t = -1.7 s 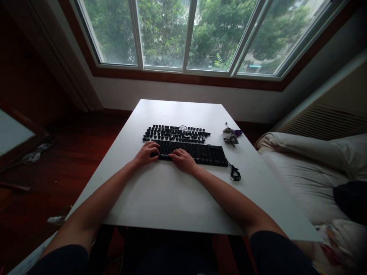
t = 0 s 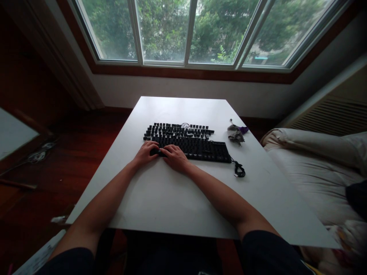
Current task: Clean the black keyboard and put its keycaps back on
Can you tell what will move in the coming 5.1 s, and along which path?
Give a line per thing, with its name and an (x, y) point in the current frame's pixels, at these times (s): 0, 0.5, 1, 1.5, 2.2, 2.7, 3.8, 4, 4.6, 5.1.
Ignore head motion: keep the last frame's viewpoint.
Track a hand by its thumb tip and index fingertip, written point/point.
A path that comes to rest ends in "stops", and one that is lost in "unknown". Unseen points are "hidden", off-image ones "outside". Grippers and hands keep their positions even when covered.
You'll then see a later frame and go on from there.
small black keycap: (149, 138) (149, 138) (149, 138) (150, 138) (148, 138) (154, 148) (154, 152) stops
left hand: (158, 154)/(159, 149) (157, 155)/(159, 144) (147, 140)/(149, 137) (149, 139)/(151, 137) (149, 139)/(150, 137) (154, 150)/(156, 149) stops

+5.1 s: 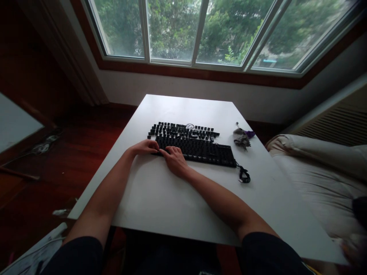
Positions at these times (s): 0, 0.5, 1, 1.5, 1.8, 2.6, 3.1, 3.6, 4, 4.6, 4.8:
left hand: (159, 151)/(159, 150) (156, 141)/(156, 141) (158, 144)/(157, 144) (159, 144)/(160, 141) (159, 145)/(161, 141) (157, 142)/(160, 141) stops
right hand: (167, 156)/(160, 149) (162, 159)/(158, 151) (161, 156)/(160, 150) (158, 153)/(159, 151) (158, 151)/(158, 150) (162, 150)/(160, 149) (161, 151)/(158, 147) stops

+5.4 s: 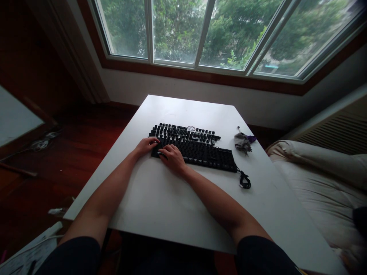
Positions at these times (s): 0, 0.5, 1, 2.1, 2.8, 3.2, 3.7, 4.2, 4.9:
small black keycap: hidden (150, 138) (150, 138) (155, 151) (155, 153) stops
left hand: (157, 144)/(159, 143) (145, 137)/(147, 135) (149, 141)/(151, 138) (154, 153)/(156, 152) (154, 153)/(156, 152) (154, 153)/(154, 151) (154, 155)/(153, 153) (153, 152)/(154, 151) (153, 143)/(154, 143)

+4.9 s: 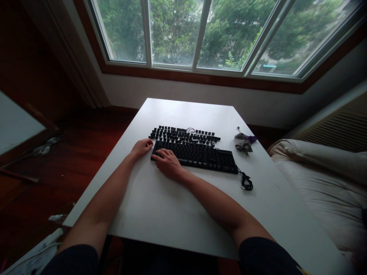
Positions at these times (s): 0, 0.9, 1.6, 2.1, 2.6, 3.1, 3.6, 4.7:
wide black keycap: (151, 137) (152, 136) (152, 146) (154, 151) stops
left hand: (152, 145)/(153, 146) (151, 140)/(152, 136) (152, 146)/(154, 144) (152, 150)/(154, 151) stops
right hand: (157, 162)/(152, 157) (161, 159)/(161, 159) (160, 156)/(160, 158) (159, 157)/(156, 152) stops

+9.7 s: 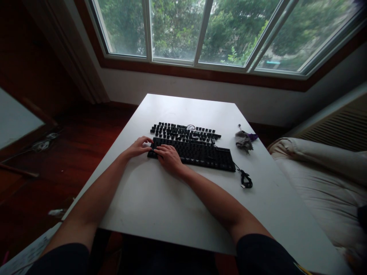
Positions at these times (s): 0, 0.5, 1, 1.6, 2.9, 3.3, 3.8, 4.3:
small black letter keycap: hidden hidden (157, 134) (157, 134) (154, 131) (154, 130) (152, 146) (152, 147)
left hand: (152, 148)/(153, 143) (152, 148)/(153, 143) (150, 144)/(152, 143) (149, 144)/(152, 145) (147, 136)/(149, 136) stops
right hand: (158, 156)/(153, 151) (158, 156)/(154, 149) (157, 157)/(154, 149) (160, 156)/(161, 150) (155, 134)/(154, 131) (156, 132)/(156, 131) (153, 149)/(153, 148) (153, 149)/(153, 149)

